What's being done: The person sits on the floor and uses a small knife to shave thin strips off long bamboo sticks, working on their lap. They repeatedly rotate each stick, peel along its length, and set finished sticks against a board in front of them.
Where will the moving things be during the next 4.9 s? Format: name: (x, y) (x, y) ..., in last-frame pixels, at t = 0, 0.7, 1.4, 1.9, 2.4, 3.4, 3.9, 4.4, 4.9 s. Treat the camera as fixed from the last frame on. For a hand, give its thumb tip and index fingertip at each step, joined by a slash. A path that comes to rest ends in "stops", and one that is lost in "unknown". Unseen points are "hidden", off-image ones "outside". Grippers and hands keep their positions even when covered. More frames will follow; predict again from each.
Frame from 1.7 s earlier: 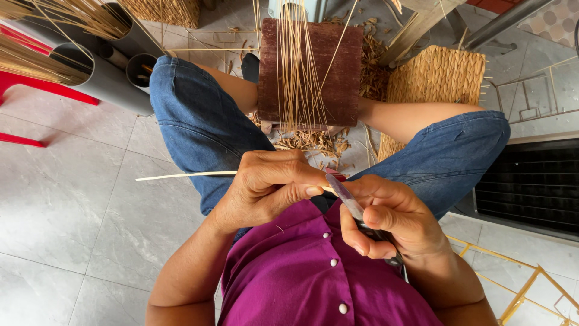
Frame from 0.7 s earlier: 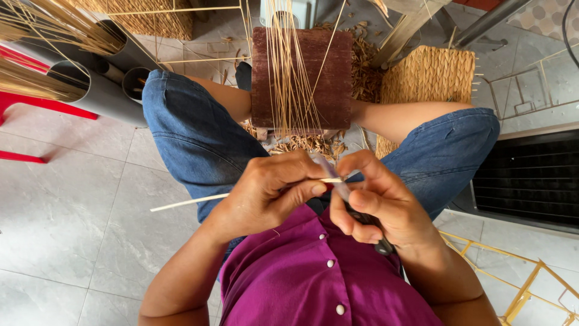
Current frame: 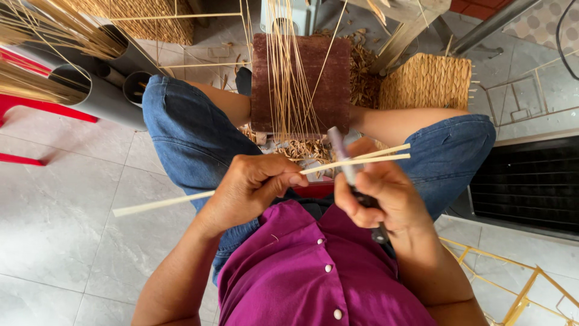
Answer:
small knife with black handle: (354, 183) (333, 184) (290, 191) (331, 162) (309, 179) (301, 197) (336, 140) (337, 141) (347, 142)
long flat bamboo strip: (303, 172) (317, 161) (320, 115) (359, 96) (334, 98) (349, 60) (311, 69) (346, 70) (357, 70)
thin bamboo sliver: hidden hidden hidden hidden hidden hidden (324, 20) (324, 36) (308, 32)
left hand: (299, 177)/(303, 180) (307, 165)/(310, 129) (432, 17)/(432, 22) (351, 106)/(351, 111) (397, 44)/(396, 51) outside/(373, 10) (316, 54)/(316, 38) (313, 84)/(315, 77) (304, 60)/(299, 53)
right hand: (366, 177)/(345, 158) (335, 167)/(322, 160) (272, 174)/(259, 165) (316, 141)/(307, 136) (294, 158)/(285, 154) (287, 183)/(281, 180) (331, 128)/(318, 125) (327, 131)/(324, 132) (338, 134)/(335, 131)

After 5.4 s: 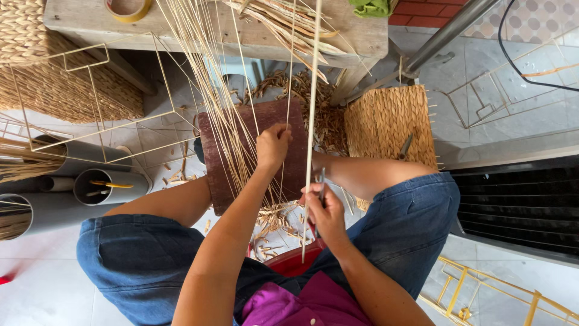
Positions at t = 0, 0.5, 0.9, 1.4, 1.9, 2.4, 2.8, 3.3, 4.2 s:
small knife with black handle: (321, 199) (335, 190) (322, 184) (293, 197) (337, 190) (296, 240) (360, 237) (327, 282) (317, 321)
long flat bamboo strip: (312, 109) (339, 110) (304, 106) (240, 129) (138, 230) (141, 289) (186, 305) (195, 322) outside
thin bamboo strand: (289, 100) (294, 98) (293, 114) stops
left hand: (288, 130)/(285, 123) (298, 128)/(299, 124) (282, 141)/(285, 133) (226, 126)/(229, 106) outside (275, 252)/(272, 230) (260, 260)/(265, 251) (278, 274)/(284, 259) (274, 299)/(281, 288)
right hand: (308, 195)/(304, 192) (324, 180)/(320, 175) (308, 185)/(304, 182) (284, 200)/(286, 197) (324, 196)/(325, 191) (298, 238)/(295, 229) (323, 232)/(320, 221) (337, 285)/(301, 230) (321, 311)/(292, 283)

